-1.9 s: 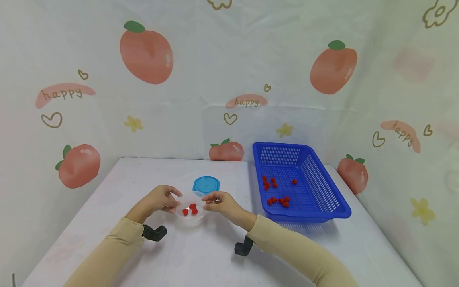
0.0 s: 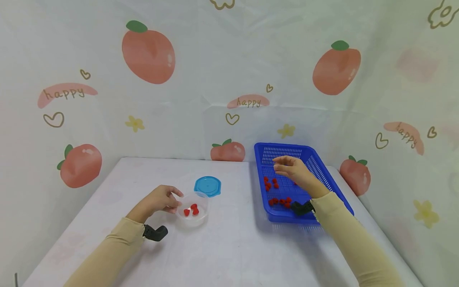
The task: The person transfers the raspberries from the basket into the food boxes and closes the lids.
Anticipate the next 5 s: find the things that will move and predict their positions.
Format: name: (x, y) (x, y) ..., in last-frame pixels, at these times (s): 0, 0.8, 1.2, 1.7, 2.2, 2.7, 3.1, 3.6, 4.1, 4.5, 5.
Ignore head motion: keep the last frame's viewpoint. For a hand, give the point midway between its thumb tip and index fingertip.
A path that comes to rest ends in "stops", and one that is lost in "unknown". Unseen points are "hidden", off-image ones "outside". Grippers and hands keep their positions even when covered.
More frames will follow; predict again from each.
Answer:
red raspberry: (289, 200) (289, 200) (289, 200) (289, 200) (288, 200) (286, 196) (281, 181) (282, 167) (272, 161) (255, 167) (234, 179)
right hand: (272, 165) (283, 184) (284, 194) (286, 201) (288, 203) (286, 200) (280, 183) (280, 168) (269, 163) (253, 169) (231, 181)

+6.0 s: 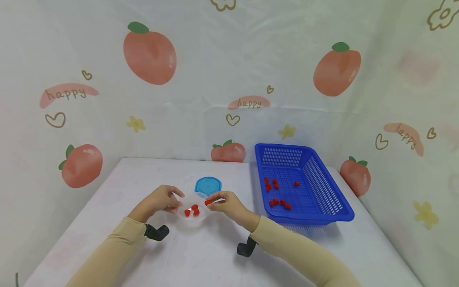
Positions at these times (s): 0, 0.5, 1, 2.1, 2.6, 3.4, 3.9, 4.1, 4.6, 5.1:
red raspberry: (208, 203) (207, 203) (206, 202) (201, 215) stops
right hand: (204, 204) (203, 204) (202, 204) (216, 197) (264, 165) (278, 185) (281, 200) (281, 202) stops

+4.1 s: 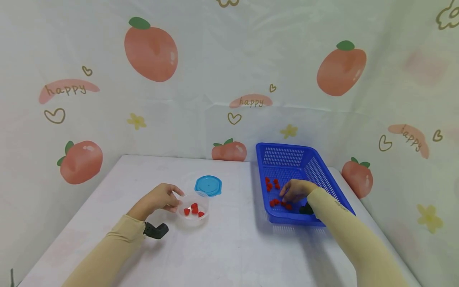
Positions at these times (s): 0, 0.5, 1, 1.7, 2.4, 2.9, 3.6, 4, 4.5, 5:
red raspberry: (284, 203) (283, 203) (284, 203) (282, 178) (275, 161) (260, 165) (231, 180) (217, 190) (209, 199) (206, 200)
right hand: (282, 202) (281, 205) (282, 206) (280, 181) (273, 164) (258, 167) (227, 182) (214, 193) (205, 201) (202, 202)

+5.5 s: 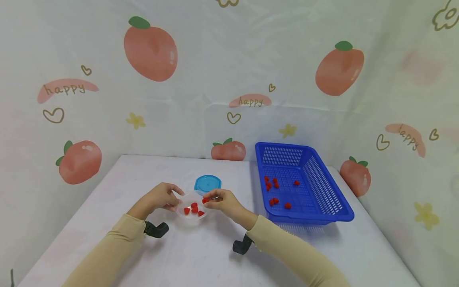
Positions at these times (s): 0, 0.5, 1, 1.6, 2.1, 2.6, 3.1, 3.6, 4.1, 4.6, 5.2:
red raspberry: (205, 201) (203, 202) (188, 217) stops
right hand: (201, 203) (201, 203) (201, 203) (203, 201) (218, 190) (252, 170) (269, 167) (272, 181) (273, 197) (274, 202) (274, 203)

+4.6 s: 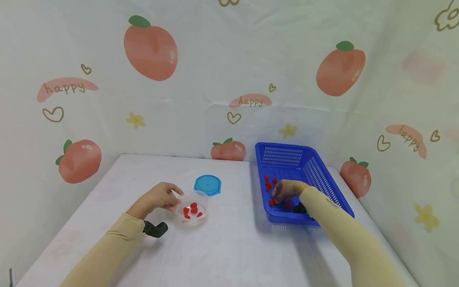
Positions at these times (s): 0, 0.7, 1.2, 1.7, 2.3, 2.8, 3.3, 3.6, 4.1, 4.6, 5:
red raspberry: (275, 201) (275, 200) (276, 183) (278, 165) (267, 162) (251, 168) (231, 179) (222, 188) (211, 197) (208, 201) (207, 202)
right hand: (274, 202) (274, 203) (275, 186) (276, 167) (264, 164) (249, 170) (228, 181) (218, 189) (208, 199) (204, 204) (203, 204)

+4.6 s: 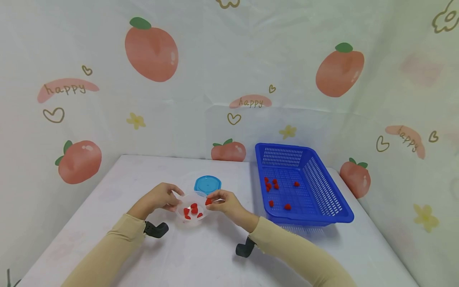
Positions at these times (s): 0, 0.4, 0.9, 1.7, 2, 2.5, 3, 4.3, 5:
red raspberry: (209, 202) (208, 203) (206, 203) (199, 206) stops
right hand: (204, 204) (203, 204) (203, 204) (203, 204) (204, 204) (219, 202) (257, 172) (269, 181) (269, 201)

